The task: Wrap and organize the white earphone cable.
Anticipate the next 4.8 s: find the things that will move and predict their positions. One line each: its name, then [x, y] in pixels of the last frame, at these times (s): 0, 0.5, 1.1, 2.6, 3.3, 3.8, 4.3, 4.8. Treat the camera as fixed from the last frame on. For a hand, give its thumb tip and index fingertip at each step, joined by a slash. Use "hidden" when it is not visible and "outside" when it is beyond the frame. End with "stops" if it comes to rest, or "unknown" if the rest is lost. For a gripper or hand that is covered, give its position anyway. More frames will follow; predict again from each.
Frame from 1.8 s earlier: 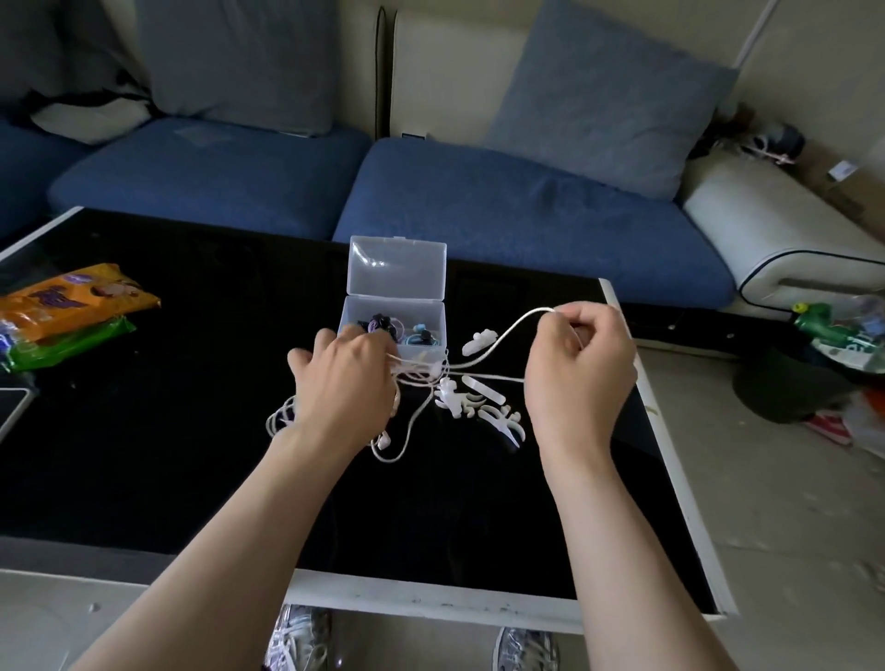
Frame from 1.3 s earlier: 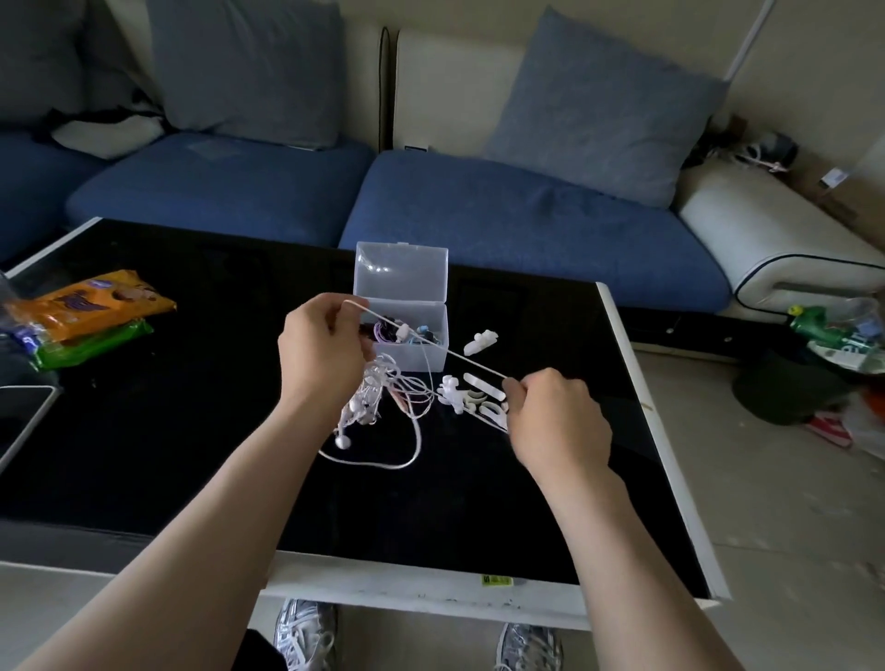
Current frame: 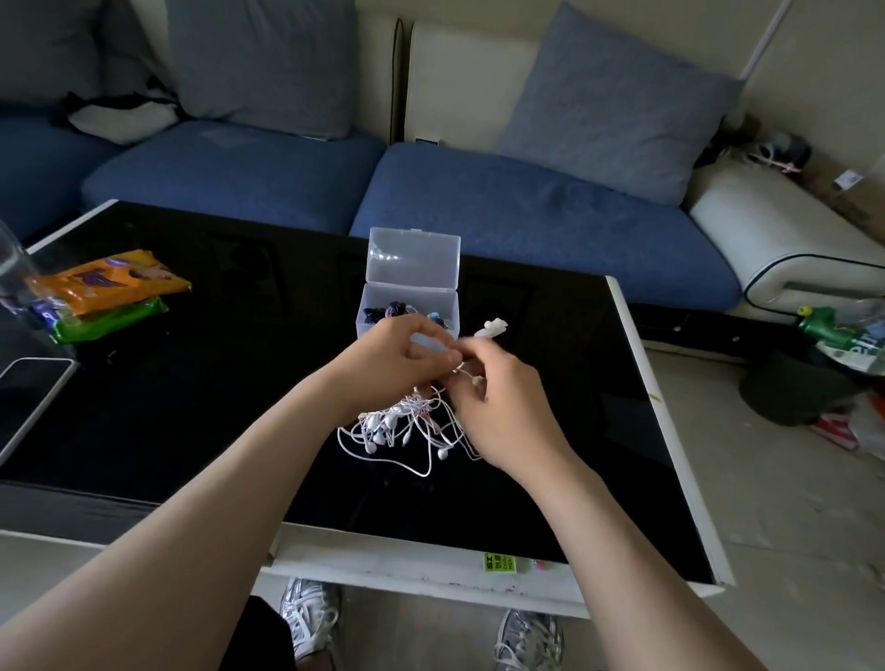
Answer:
tangled white earphone cables: [404, 422] [428, 430] [437, 449] [416, 447] [415, 431] [416, 425] stops
left hand: [460, 354]/[453, 343] [398, 422]/[415, 385] [421, 417]/[432, 406] [474, 406]/[435, 410] [445, 374]/[422, 388] [441, 363]/[419, 382] [435, 367]/[447, 381] [428, 375]/[435, 389]
right hand: [455, 370]/[446, 352] [505, 414]/[505, 422] [500, 442]/[489, 463] [479, 376]/[470, 390] [477, 387]/[467, 395] [487, 371]/[476, 381] [488, 378]/[458, 381] [459, 380]/[467, 377]

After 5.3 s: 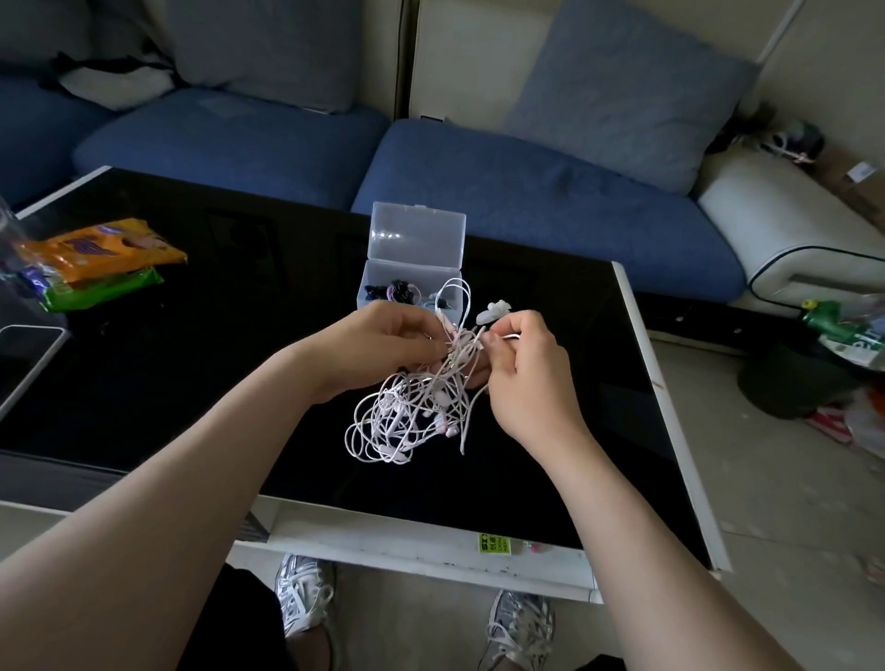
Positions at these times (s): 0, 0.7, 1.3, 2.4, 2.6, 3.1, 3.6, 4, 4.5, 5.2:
tangled white earphone cables: [419, 396] [409, 394] [436, 390] [442, 385] [442, 385] [442, 388] [431, 390] [441, 394] [448, 374] [426, 403]
left hand: [442, 351]/[445, 356] [448, 343]/[436, 373] [443, 346]/[451, 340] [455, 338]/[464, 336] [444, 295]/[457, 332] [447, 335]/[457, 343] [447, 340]/[450, 346] [442, 346]/[452, 336] [408, 323]/[418, 308] [415, 319]/[428, 307]
right hand: [491, 332]/[494, 337] [514, 319]/[502, 321] [468, 346]/[477, 334] [467, 345]/[469, 341] [466, 344]/[468, 343] [468, 351]/[464, 341] [459, 346]/[456, 339] [465, 325]/[467, 338] [511, 317]/[496, 331] [453, 357]/[455, 328]

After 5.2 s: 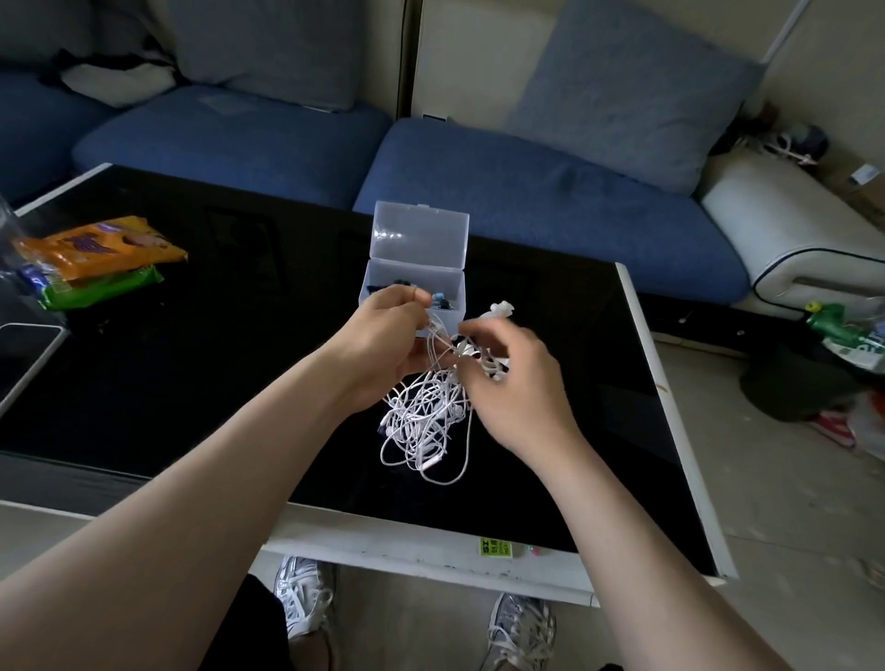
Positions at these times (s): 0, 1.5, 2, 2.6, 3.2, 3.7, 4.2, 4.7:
tangled white earphone cables: [429, 405] [425, 382] [421, 402] [410, 384] [384, 410] [379, 412] [379, 411] [363, 414]
left hand: [419, 320]/[432, 309] [436, 365]/[405, 356] [438, 331]/[425, 340] [396, 314]/[383, 320] [415, 356]/[379, 369] [402, 366]/[409, 368] [392, 351]/[404, 374] [381, 357]/[386, 367]
right hand: [457, 359]/[458, 330] [502, 310]/[494, 316] [512, 313]/[504, 321] [480, 369]/[492, 380] [528, 362]/[515, 360] [450, 494]/[434, 509] [433, 444]/[440, 459] [402, 401]/[423, 435]

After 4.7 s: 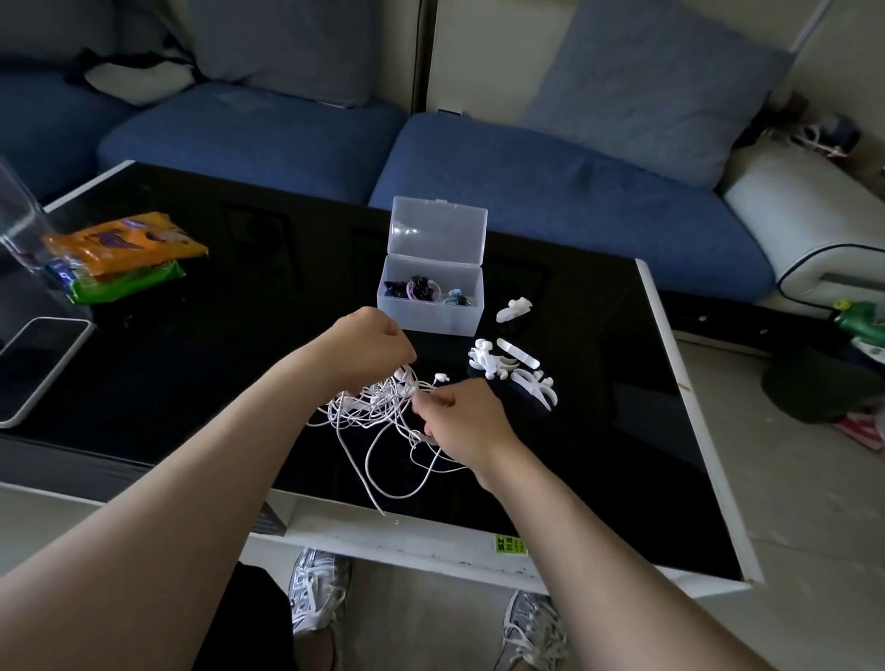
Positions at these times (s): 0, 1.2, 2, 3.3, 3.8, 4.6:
tangled white earphone cables: [383, 410] [430, 382] [419, 383] [421, 379] [459, 405] [443, 394]
left hand: [401, 353]/[405, 364] [413, 358]/[408, 342] [404, 313]/[377, 321] [341, 346]/[331, 309] [465, 409]/[460, 408] [468, 317]/[469, 334]
right hand: [422, 397]/[443, 431] [503, 341]/[485, 351] [481, 414]/[474, 408] [685, 324]/[677, 307] [669, 322]/[671, 313] [500, 456]/[513, 467]

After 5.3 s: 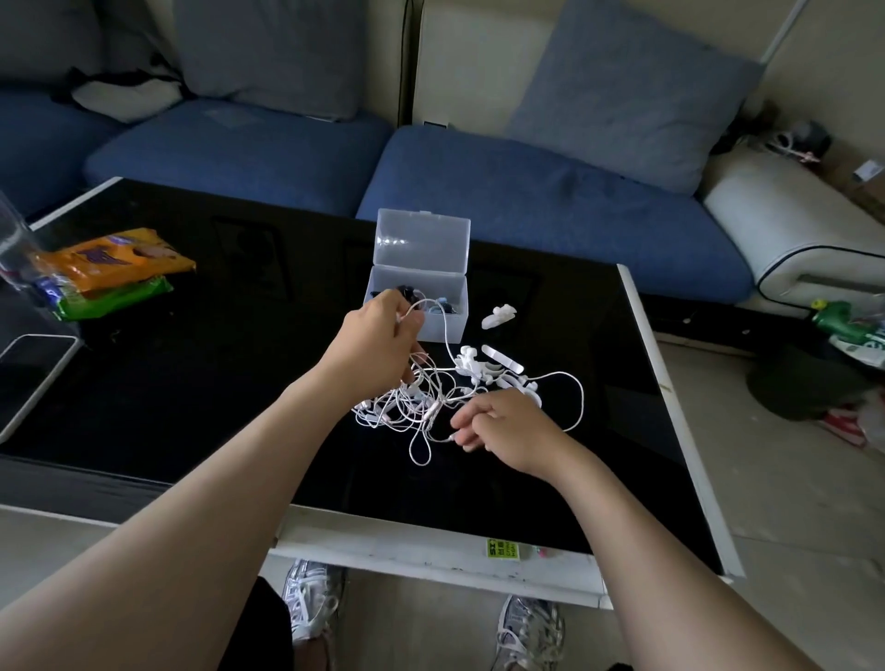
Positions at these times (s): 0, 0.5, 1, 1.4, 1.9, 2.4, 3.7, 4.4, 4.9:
tangled white earphone cables: [415, 400] [415, 402] [413, 399] [425, 400] [431, 405] [420, 410] [404, 413] stops
left hand: [419, 309]/[412, 324] [412, 315]/[405, 329] [400, 318]/[386, 333] [450, 351]/[420, 358] [462, 352]/[422, 313] [437, 317]/[450, 344] [445, 319]/[437, 361] [379, 347]/[365, 366] [441, 307]/[449, 333]
right hand: [486, 427]/[456, 434] [454, 403]/[447, 402] [453, 387]/[464, 408] [496, 362]/[477, 372] [480, 336]/[483, 351] [593, 285]/[578, 286] [471, 331]/[473, 339] [631, 271]/[625, 273] [564, 415]/[564, 395]

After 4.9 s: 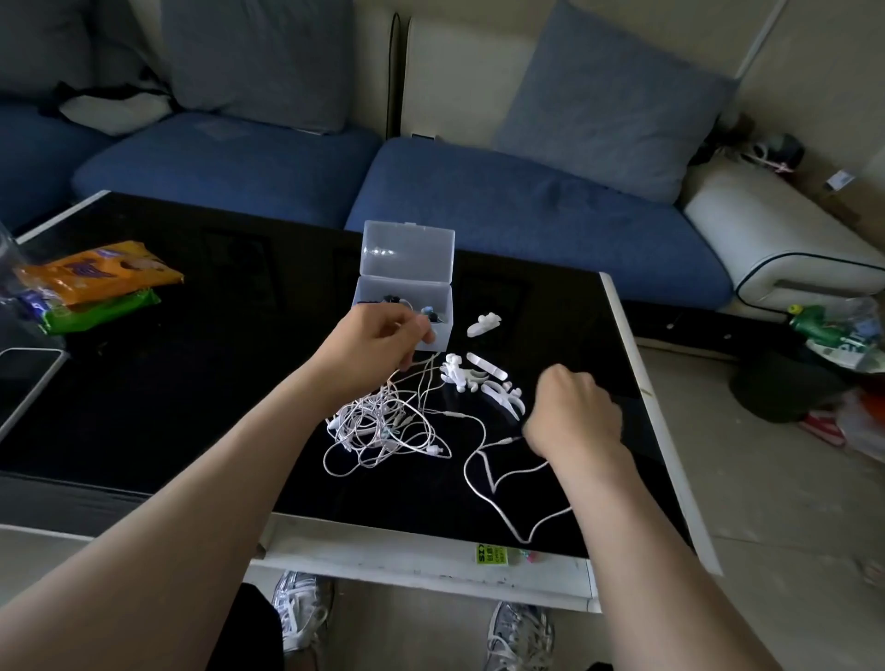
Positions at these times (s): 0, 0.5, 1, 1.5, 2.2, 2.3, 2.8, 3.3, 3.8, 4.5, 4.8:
tangled white earphone cables: [387, 422] [386, 423] [385, 425] [412, 394] [419, 408] [420, 409] [427, 407] [442, 406] [408, 412] [406, 429] [400, 424]
left hand: [422, 317]/[431, 342] [415, 312]/[424, 338] [389, 313]/[379, 322] [373, 326]/[366, 339] [404, 346]/[420, 373] [401, 342]/[403, 377] [436, 435]/[414, 380] [436, 421]/[421, 367] [368, 395]/[368, 369] [413, 403]/[404, 394] [411, 393]/[419, 390]
right hand: [544, 419]/[545, 400] [464, 429]/[450, 394] [457, 363]/[442, 380] [575, 241]/[560, 248] [611, 285]/[595, 278] [612, 298]/[600, 288] [565, 275]/[558, 277] [528, 232]/[521, 220] [528, 310]/[533, 341] [453, 407]/[495, 447] [443, 431]/[458, 457]

